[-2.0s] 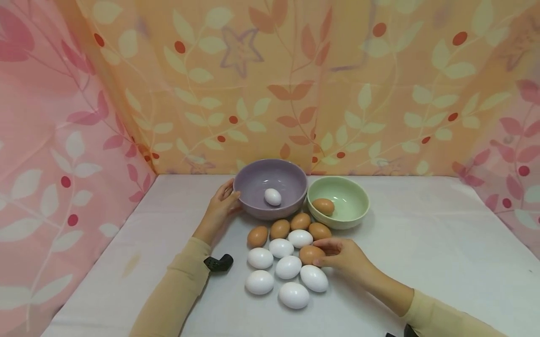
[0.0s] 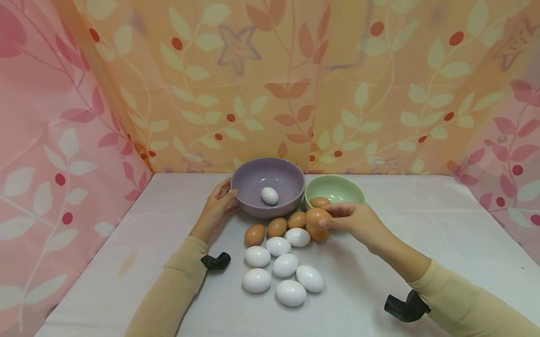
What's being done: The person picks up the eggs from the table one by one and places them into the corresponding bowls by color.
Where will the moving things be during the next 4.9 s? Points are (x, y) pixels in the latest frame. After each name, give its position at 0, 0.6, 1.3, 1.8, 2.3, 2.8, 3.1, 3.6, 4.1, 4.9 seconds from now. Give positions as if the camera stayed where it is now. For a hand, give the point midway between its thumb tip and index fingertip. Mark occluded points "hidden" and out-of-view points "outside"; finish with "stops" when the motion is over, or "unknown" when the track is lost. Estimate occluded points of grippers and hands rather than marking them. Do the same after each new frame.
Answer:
brown egg: (318, 220) (325, 197) (325, 189) (326, 187) (324, 189) (323, 190) (323, 191) (321, 193) (321, 196) (326, 196)
right hand: (320, 216) (328, 194) (327, 187) (328, 185) (325, 187) (325, 189) stops

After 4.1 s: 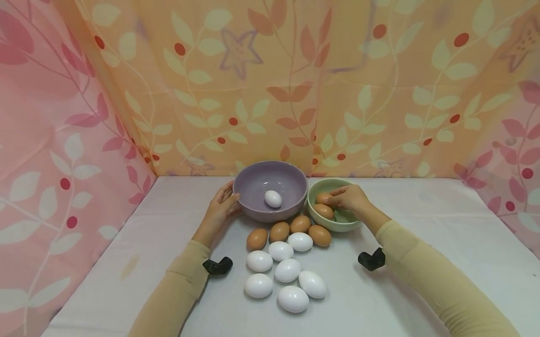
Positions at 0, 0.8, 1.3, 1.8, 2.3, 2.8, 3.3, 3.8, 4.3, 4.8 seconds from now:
right hand: (327, 198) (329, 195) (325, 210) (321, 230) (321, 248) (318, 258) (313, 271) (313, 279) stops

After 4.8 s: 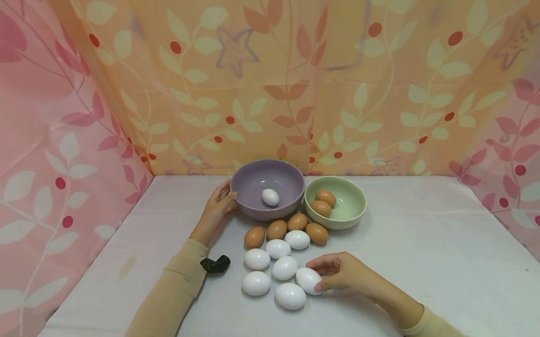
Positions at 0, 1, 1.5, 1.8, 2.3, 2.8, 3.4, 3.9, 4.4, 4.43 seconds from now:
white egg: (309, 281) (309, 269) (297, 243) (291, 230) (288, 203) (282, 187) (274, 179) (269, 179) stops
right hand: (309, 280) (310, 268) (300, 241) (292, 226) (288, 201) (283, 185) (276, 177) (270, 180) stops

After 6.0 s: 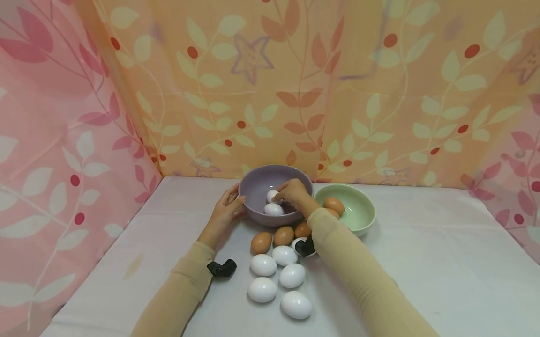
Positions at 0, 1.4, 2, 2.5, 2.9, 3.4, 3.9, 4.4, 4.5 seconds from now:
right hand: (273, 198) (291, 235) (301, 260) (304, 281) (304, 293) (301, 303) (296, 306) (296, 303) (296, 300)

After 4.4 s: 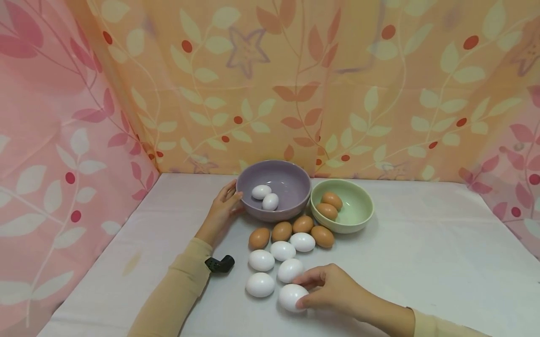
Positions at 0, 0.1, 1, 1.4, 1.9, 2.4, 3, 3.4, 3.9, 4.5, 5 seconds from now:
white egg: (294, 298) (293, 297) (292, 241) (292, 222) (289, 204) (284, 190) (281, 182) (278, 181) (275, 183) (273, 187) (272, 190)
right hand: (293, 298) (293, 296) (294, 239) (293, 221) (290, 202) (286, 189) (281, 180) (279, 180) (277, 182) (275, 187) (273, 189)

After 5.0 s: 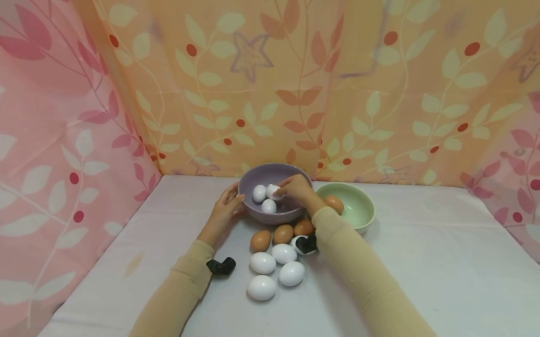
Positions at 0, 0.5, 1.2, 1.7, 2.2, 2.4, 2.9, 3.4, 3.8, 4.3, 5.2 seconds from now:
right hand: (275, 192) (275, 197) (273, 195) (283, 199) (293, 222) (293, 226) (295, 239) (295, 252) (295, 255) (294, 262) (293, 273)

